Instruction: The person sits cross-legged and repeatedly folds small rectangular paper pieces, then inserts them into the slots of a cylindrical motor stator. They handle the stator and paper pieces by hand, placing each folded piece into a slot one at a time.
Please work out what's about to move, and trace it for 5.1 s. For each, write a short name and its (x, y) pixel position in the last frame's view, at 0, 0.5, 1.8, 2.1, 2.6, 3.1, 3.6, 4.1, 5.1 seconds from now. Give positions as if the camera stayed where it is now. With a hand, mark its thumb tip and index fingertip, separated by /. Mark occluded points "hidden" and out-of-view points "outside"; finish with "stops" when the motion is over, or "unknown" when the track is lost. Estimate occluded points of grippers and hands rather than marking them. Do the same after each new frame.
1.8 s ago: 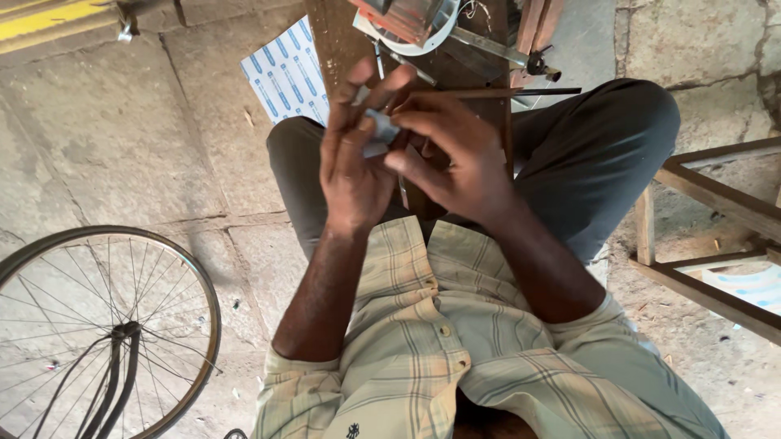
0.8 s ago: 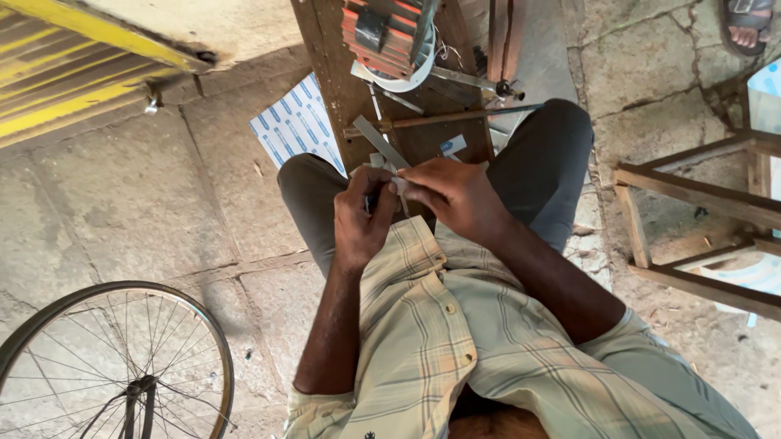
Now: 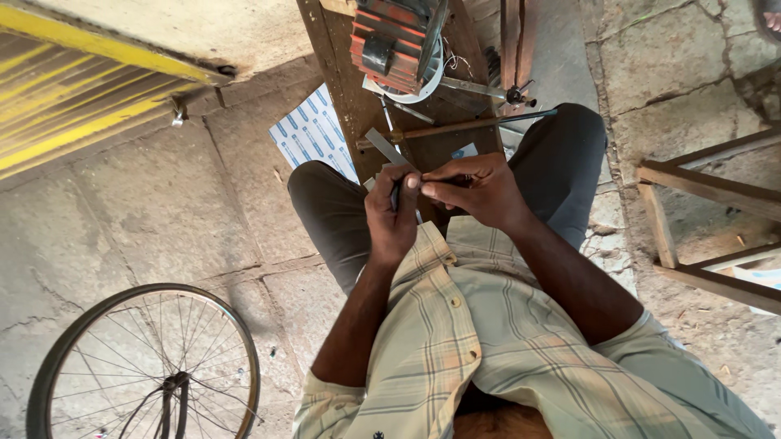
orange finned motor stator: (397, 43) (411, 30) (409, 22) (408, 25) (412, 29) (411, 27) (419, 25) stops
small folded white paper piece: (422, 182) (465, 98) hidden hidden hidden hidden hidden hidden hidden
left hand: (416, 175)/(416, 171) outside (411, 26)/(400, 34) (404, 24)/(394, 35) (407, 26)/(395, 35) (410, 17)/(400, 22) (421, 13)/(409, 20) (423, 8)/(409, 17) outside
right hand: (429, 188)/(426, 178) (462, 110)/(466, 92) (429, 60)/(432, 52) (423, 57)/(434, 35) (429, 70)/(447, 40) (437, 65)/(439, 57) (438, 63)/(440, 52) (435, 57)/(437, 49) (444, 68)/(432, 44)

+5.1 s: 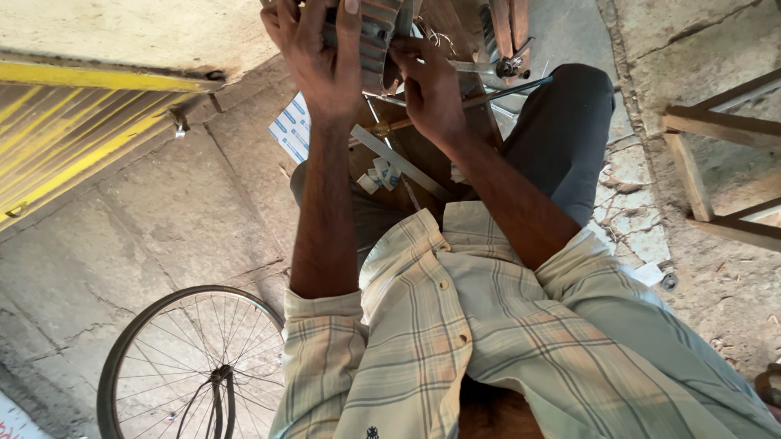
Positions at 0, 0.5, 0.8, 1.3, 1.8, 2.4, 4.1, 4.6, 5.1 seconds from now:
orange finned motor stator: (370, 37) (360, 56) (354, 68) (354, 68) (354, 68) (354, 68) (360, 47) (355, 54) (352, 54)
small folded white paper piece: hidden hidden (399, 131) (385, 180) (387, 191) (391, 196) (475, 146) (441, 105) (403, 62)
right hand: (411, 70)/(391, 48) (417, 84)/(403, 62) (417, 155)/(414, 129) (393, 179)/(393, 164) (394, 190)/(388, 176) (395, 215)/(386, 182) (471, 165)/(480, 132) (436, 120)/(443, 86) (400, 68)/(402, 53)

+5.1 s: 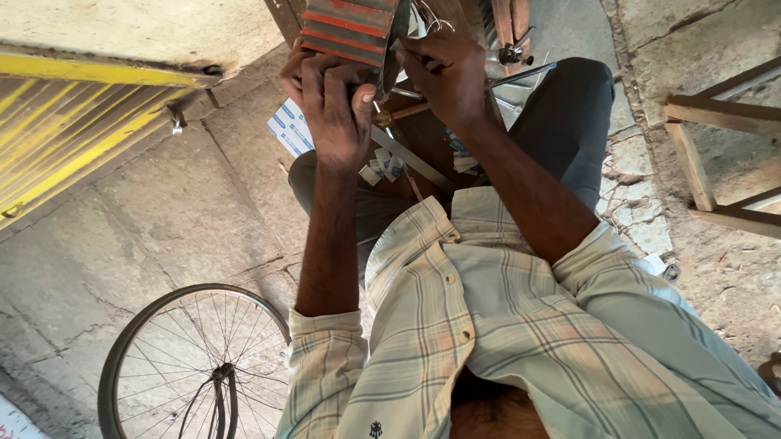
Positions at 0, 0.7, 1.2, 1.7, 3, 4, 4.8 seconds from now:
left hand: (372, 87)/(356, 79) (371, 82)/(360, 78) (372, 80)/(363, 79) (368, 71)/(362, 67) (361, 66)/(355, 63) (384, 12)/outside (369, 77)/(357, 80)
right hand: (399, 53)/(402, 37) (390, 56)/(389, 42) (396, 54)/(396, 43) (402, 63)/(403, 46) (392, 50)/(391, 38) (424, 58)/(424, 47) (387, 43)/(397, 58)

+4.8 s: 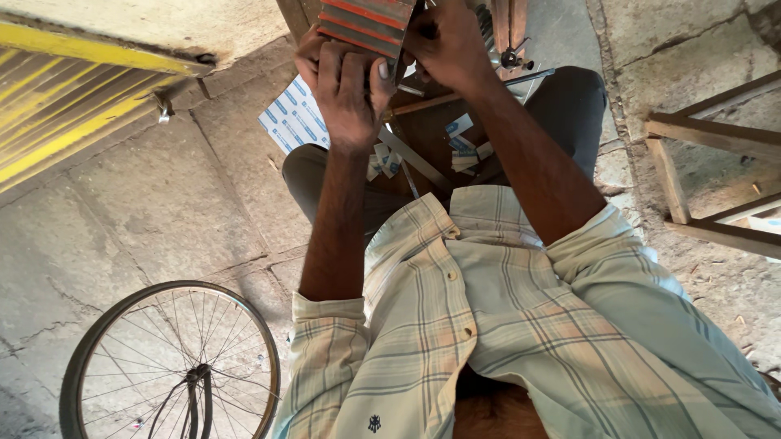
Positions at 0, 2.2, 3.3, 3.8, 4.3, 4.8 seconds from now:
orange finned motor stator: (364, 30) (356, 63) (345, 71) stops
small white and blue paper piece: hidden hidden (370, 167) (384, 147) (388, 154) (387, 158)
bunch of small paper pieces: (384, 161) (384, 161) (360, 165) (352, 174) (370, 167) (361, 169)
left hand: (385, 57)/(372, 61) (328, 38)/(316, 39) (361, 169)/(349, 153) (349, 167)/(345, 163) (364, 146)/(380, 139) (378, 165)/(381, 152)
right hand: (401, 29)/(410, 46) (440, 102)/(436, 102) (372, 162)/(362, 154) (386, 149)/(388, 136) (391, 156)/(387, 137) (401, 168)/(394, 139)

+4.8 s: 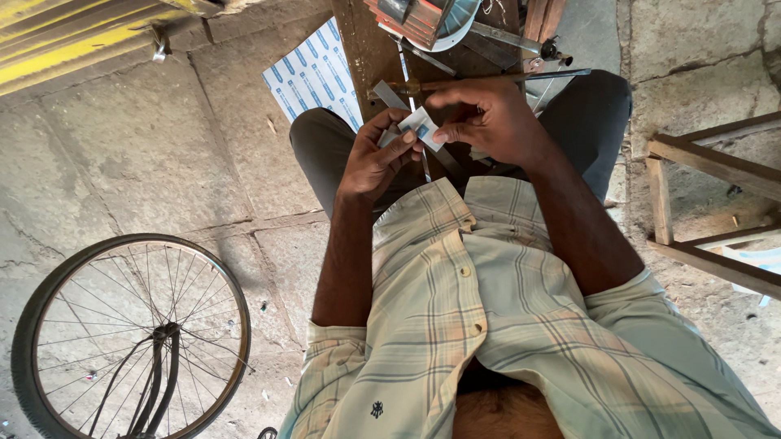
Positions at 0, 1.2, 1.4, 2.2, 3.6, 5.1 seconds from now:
orange finned motor stator: (409, 17) (409, 17) (409, 17) (409, 17) outside outside
small white and blue paper piece: (422, 128) (429, 128) (434, 127) (440, 126) (495, 100) hidden
bunch of small paper pieces: (389, 137) (397, 143) (401, 140) (408, 137) hidden hidden
left hand: (410, 134)/(414, 121) (425, 131)/(423, 129) (421, 127)/(419, 123) (435, 128)/(434, 122) (441, 1)/outside outside
right hand: (437, 140)/(434, 108) (437, 149)/(438, 135) (438, 144)/(434, 114) (451, 136)/(446, 118) (497, 115)/(498, 90) outside

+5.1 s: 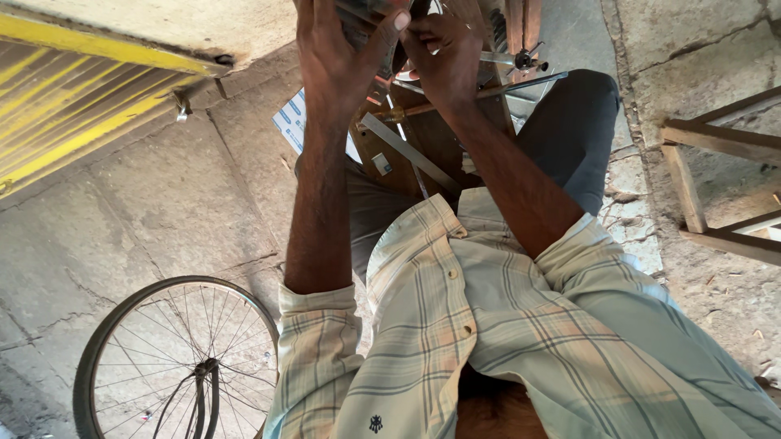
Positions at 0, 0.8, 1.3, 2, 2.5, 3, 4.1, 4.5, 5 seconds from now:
right hand: (402, 30)/(406, 30) (405, 50)/(413, 36) (403, 40)/(404, 33) (405, 37)/(405, 32) (406, 34)/(408, 29) (404, 32)/(406, 26) (411, 39)/(399, 29) (410, 42)/(398, 28) (407, 7)/(405, 2)

